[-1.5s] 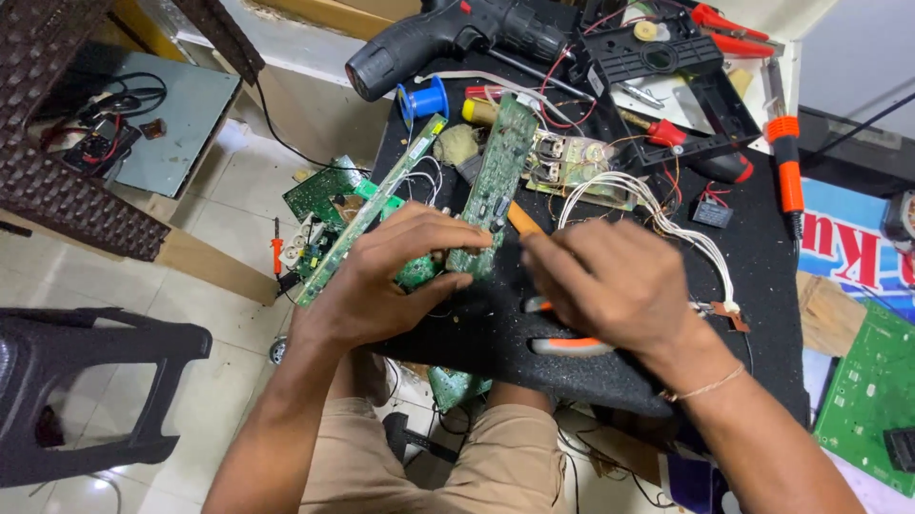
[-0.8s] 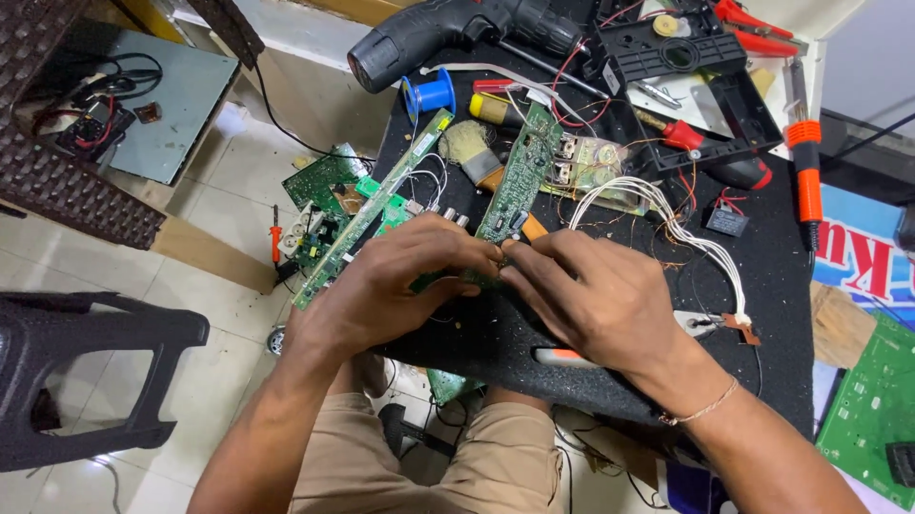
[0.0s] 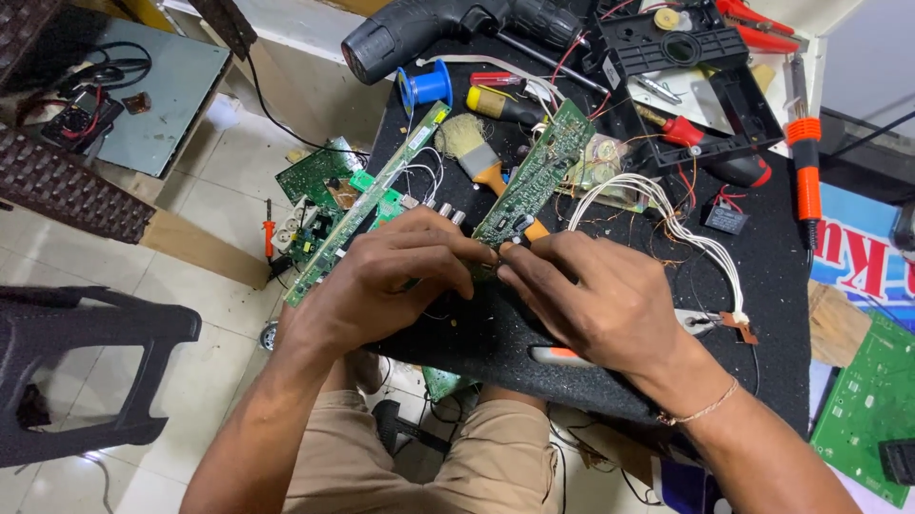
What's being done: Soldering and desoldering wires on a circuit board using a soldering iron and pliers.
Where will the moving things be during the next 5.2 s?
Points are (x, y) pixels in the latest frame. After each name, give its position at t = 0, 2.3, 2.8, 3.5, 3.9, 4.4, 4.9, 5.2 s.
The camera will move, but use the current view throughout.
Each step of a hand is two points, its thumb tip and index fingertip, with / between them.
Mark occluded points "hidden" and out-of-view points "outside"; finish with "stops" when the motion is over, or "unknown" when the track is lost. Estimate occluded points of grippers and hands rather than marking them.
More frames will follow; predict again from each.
green rectangular circuit board: (533, 178) (498, 213) stops
long narrow circuit board strip: (367, 203) (367, 203) (367, 203) (346, 212) (367, 242) (380, 279) stops
blue solder wire spool: (425, 87) (425, 87) (425, 87) (425, 87) (425, 87) (425, 87) (438, 89) (453, 75)
right hand: (502, 269)/(509, 249) (628, 182)/(637, 179) (623, 189)/(631, 186) (619, 185)/(627, 185) (620, 187)/(627, 188) (634, 185)/(639, 185) (648, 185)/(644, 181) (649, 187)/(646, 184)

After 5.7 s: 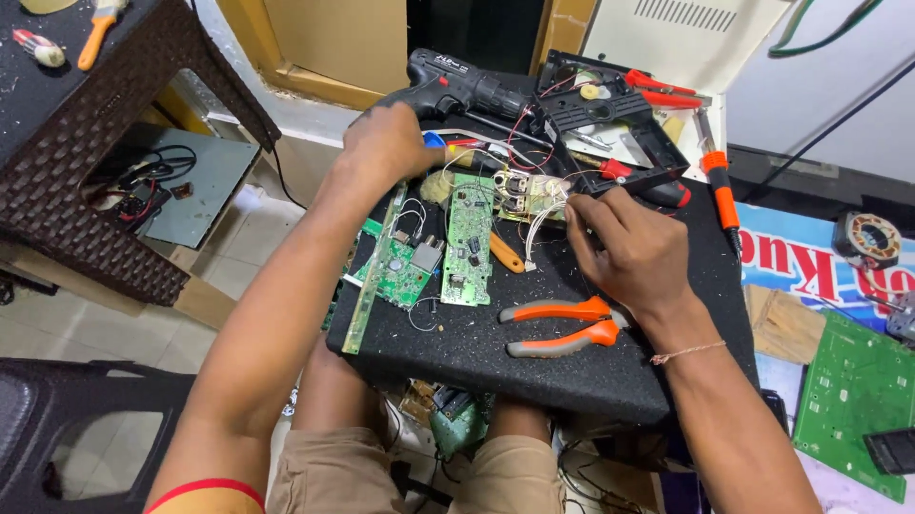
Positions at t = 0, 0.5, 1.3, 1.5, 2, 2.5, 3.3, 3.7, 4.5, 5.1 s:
blue solder wire spool: (432, 141) (456, 133) (491, 122) stops
small black box capacitor: hidden hidden hidden hidden (668, 233) (668, 233) (662, 225) (746, 212) (693, 206) hidden
left hand: (447, 155)/(412, 148) (443, 85)/(472, 50) (481, 176)/(492, 157) (484, 246)/(474, 194) (478, 270)/(478, 206) (532, 348)/(534, 311) (443, 428)/(450, 428) (440, 454)/(447, 446) (440, 469)/(439, 460) (441, 466)/(438, 459)
right hand: (566, 205)/(572, 199) (566, 206)/(571, 200) (627, 181)/(626, 184) (659, 168)/(654, 178) (761, 154)/(735, 174) (814, 154)/(774, 175) (637, 238)/(658, 219) (720, 196)/(705, 188) (700, 185)/(705, 179) (644, 205)/(647, 200)

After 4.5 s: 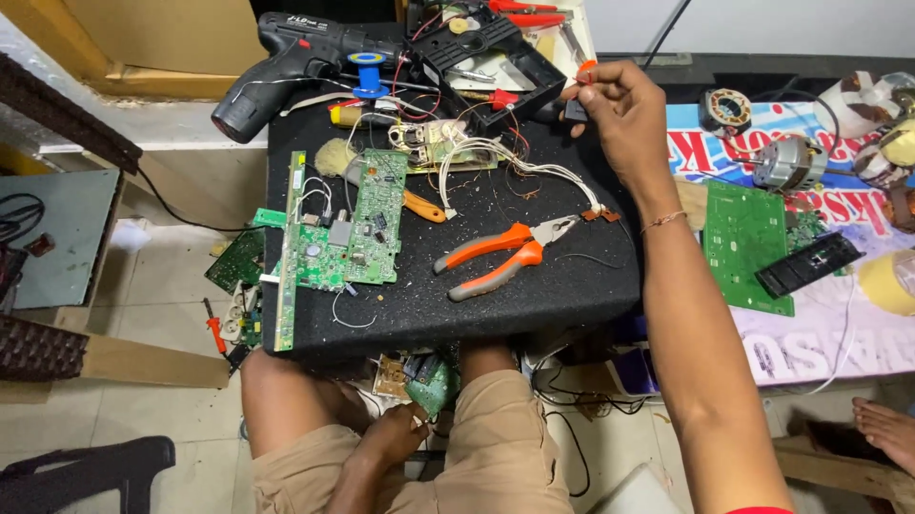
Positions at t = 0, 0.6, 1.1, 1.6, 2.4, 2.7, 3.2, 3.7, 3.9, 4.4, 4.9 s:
left hand: (427, 429)/(423, 422) (427, 427)/(423, 421) (430, 426)/(427, 425) (434, 429)/(428, 431) (446, 439)/(448, 437) (444, 438)/(443, 436) (446, 417)/(449, 416) (441, 405)/(445, 403) (438, 387)/(445, 386) (441, 382)/(454, 367) (475, 354)/(459, 339)
right hand: (578, 90)/(581, 83) (535, 123)/(537, 117) (599, 86)/(588, 127) (652, 91)/(619, 126) (600, 121)/(587, 142) (593, 135)/(601, 129) (571, 136)/(572, 147) (568, 137)/(570, 145) (568, 138)/(570, 145) (571, 138)/(573, 147) (576, 137)/(579, 144)

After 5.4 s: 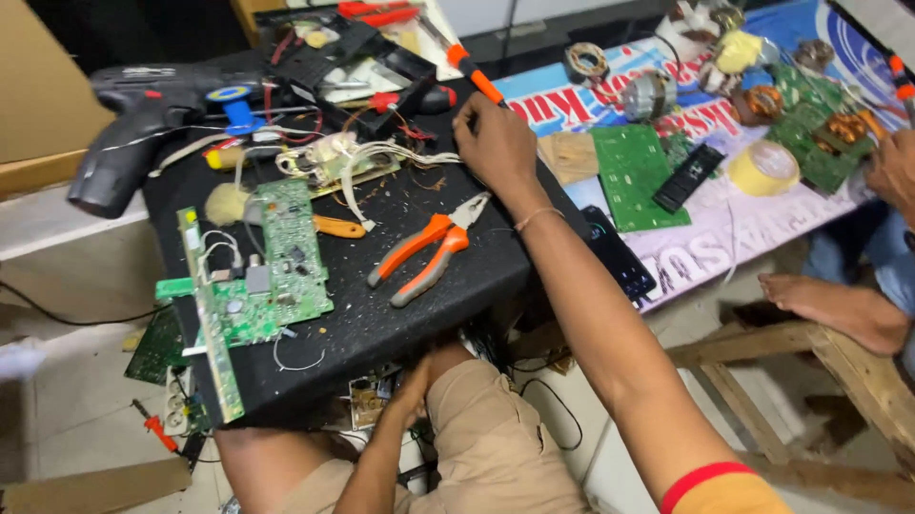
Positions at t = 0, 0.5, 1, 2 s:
left hand: (430, 348)/(437, 360) (478, 403)/(442, 408) (527, 398)/(481, 363) (442, 349)/(446, 361)

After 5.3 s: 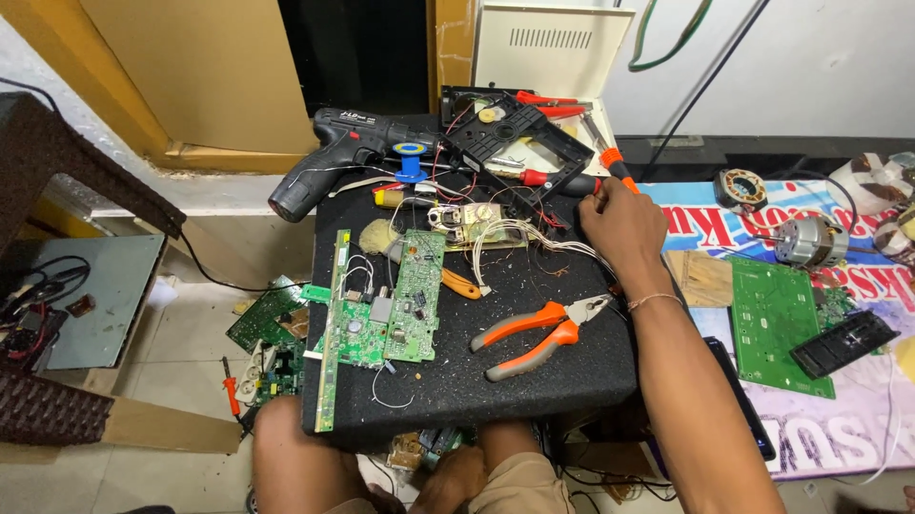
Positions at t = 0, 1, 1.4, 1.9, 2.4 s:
left hand: (478, 513)/(474, 510) (476, 477)/(473, 480) (476, 472)/(474, 477) unknown
right hand: (593, 200)/(601, 214) (594, 201)/(602, 215) (598, 198)/(600, 214) (553, 171)/(560, 218) (576, 171)/(571, 202)

